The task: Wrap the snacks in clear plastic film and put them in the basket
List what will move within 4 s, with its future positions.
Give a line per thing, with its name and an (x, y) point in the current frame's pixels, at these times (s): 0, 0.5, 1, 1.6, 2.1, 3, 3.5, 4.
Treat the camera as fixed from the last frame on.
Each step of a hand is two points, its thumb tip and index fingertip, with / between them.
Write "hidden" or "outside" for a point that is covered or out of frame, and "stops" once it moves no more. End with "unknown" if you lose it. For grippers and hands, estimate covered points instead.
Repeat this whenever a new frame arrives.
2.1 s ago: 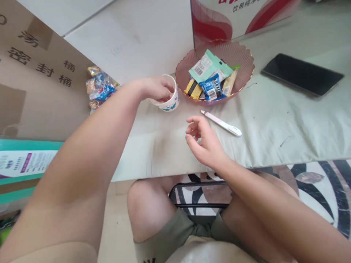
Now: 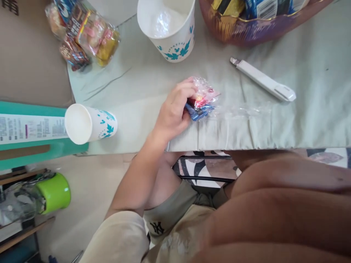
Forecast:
red and blue snack packets: (201, 102) (191, 99) (176, 99) (162, 93) (168, 93) (166, 88) (187, 102) (192, 111)
clear plastic film: (208, 101) (199, 94) (186, 87) (180, 89) (186, 89) (172, 85) (190, 99) (197, 106)
white utility knife: (263, 80) (263, 80) (263, 80) (263, 80) (216, 88) (213, 102) (256, 82) (294, 85)
left hand: (191, 106)/(199, 99) (184, 100)/(187, 93) (181, 104)/(182, 103) (171, 86)/(169, 86) (176, 86)/(174, 91) (150, 74)/(153, 87) (176, 89)/(168, 96) (180, 103)/(181, 104)

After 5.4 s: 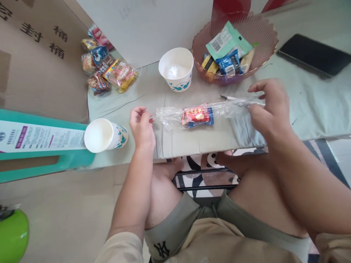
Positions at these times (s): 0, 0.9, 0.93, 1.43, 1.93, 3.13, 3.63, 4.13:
red and blue snack packets: (197, 116) (198, 117) (198, 117) (198, 117) (194, 120) hidden (228, 49) (228, 49)
clear plastic film: (200, 114) (197, 107) (197, 108) (198, 120) (203, 129) stops
left hand: (151, 109)/(145, 110) (170, 115)/(169, 116) (170, 115)/(168, 116) (160, 114)/(155, 105) (167, 150)/(173, 132) (179, 108)/(184, 109) (185, 115)/(185, 109) (192, 147)/(194, 131)
right hand: (250, 108)/(245, 96) (217, 113)/(213, 105) (218, 114)/(214, 109) (213, 139)/(214, 145) (204, 130)/(197, 126) unknown

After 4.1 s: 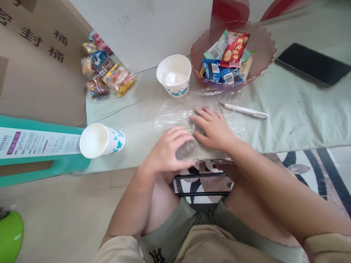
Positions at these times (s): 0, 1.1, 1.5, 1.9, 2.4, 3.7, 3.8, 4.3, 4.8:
clear plastic film: (199, 123) (187, 128) (192, 126) (207, 124) (199, 116) (192, 121) stops
left hand: (189, 155)/(191, 138) (176, 160)/(176, 139) (180, 157)/(188, 134) (193, 168)/(194, 133) (167, 126)/(176, 130) (153, 121)/(154, 129) (151, 119)/(152, 128) (151, 118)/(154, 124) (148, 115)/(142, 111)
right hand: (195, 132)/(189, 118) (211, 138)/(210, 142) (214, 117)/(221, 118) (222, 105)/(228, 110) (231, 107)/(225, 101) (224, 98)/(224, 113) (223, 100)/(225, 113) (227, 111)/(227, 103) (228, 109)/(224, 104)

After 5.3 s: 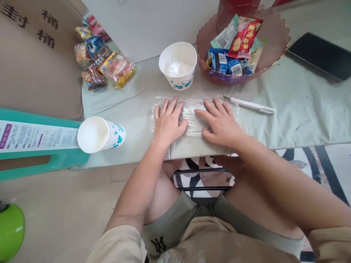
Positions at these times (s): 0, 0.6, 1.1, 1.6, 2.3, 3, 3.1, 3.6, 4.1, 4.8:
clear plastic film: (193, 117) (190, 134) (184, 129) (185, 132) (191, 107) (191, 113) (188, 117) (190, 116) (190, 116) (192, 119)
left hand: (182, 119)/(184, 103) (179, 122)/(186, 115) (174, 122)/(179, 118) (184, 156)/(189, 139) (180, 119)/(184, 125) (176, 129)/(172, 117) (175, 133)/(171, 118) (178, 126)/(182, 121) (176, 138)/(183, 117) (189, 121)/(187, 120)
right hand: (203, 128)/(196, 112) (211, 139)/(201, 130) (203, 156)/(184, 149) (199, 147)/(195, 144) (205, 117)/(202, 119) (211, 113)/(210, 98) (209, 115)/(208, 100) (204, 118)/(202, 106) (200, 133)/(195, 133) (197, 125)/(202, 126)

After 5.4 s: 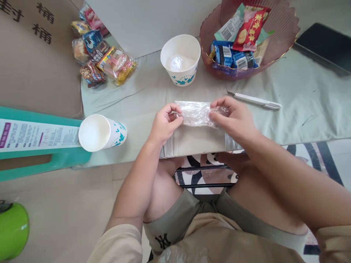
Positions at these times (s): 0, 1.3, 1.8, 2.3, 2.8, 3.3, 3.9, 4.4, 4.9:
clear plastic film: (196, 114) (198, 111) (159, 51) (170, 56) (179, 60) stops
white utility knife: (254, 100) (254, 100) (254, 100) (254, 100) (254, 100) (254, 100) (254, 100) (244, 99) (215, 116)
yellow snack packets in clear film: (120, 66) (120, 66) (120, 64) (121, 63) (122, 61) (128, 73) (202, 104) (183, 93) (192, 95)
left hand: (183, 118)/(178, 115) (206, 120)/(196, 113) (167, 62)/(153, 64) (185, 60)/(190, 56) (139, 84)/(119, 64) (128, 85)/(127, 79) (206, 113)/(197, 95) (182, 96)/(176, 86) (198, 108)/(178, 83)
right hand: (209, 110)/(212, 107) (200, 115)/(203, 102) (208, 94)/(214, 95) (206, 90)/(210, 90) (190, 100)/(192, 102) (189, 102)/(192, 102) (209, 96)/(209, 92) (238, 99)/(240, 101) (206, 99)/(207, 124)

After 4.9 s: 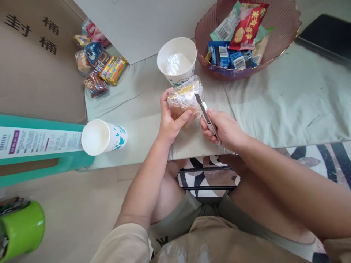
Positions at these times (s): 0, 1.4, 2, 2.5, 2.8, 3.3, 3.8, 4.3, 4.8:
white utility knife: (209, 121) (235, 97) (245, 97) stops
yellow snack packets in clear film: (185, 100) (190, 109) (194, 109) (195, 111) (194, 111) (193, 109) (194, 108) (199, 108) (199, 113)
left hand: (193, 112)/(174, 87) (184, 116)/(175, 103) (189, 117)/(186, 114) (164, 108)/(156, 105) (153, 119)/(152, 116) (171, 105)/(169, 111) (133, 96)/(141, 106) (177, 107)/(179, 104) (167, 117)/(169, 124)
right hand: (200, 104)/(204, 128) (231, 99)/(232, 84) (202, 119)/(197, 103) (234, 107)/(233, 99) (244, 110)/(241, 99) (219, 98)/(216, 101) (238, 77)/(229, 76) (209, 107)/(209, 100) (209, 128)/(212, 107)

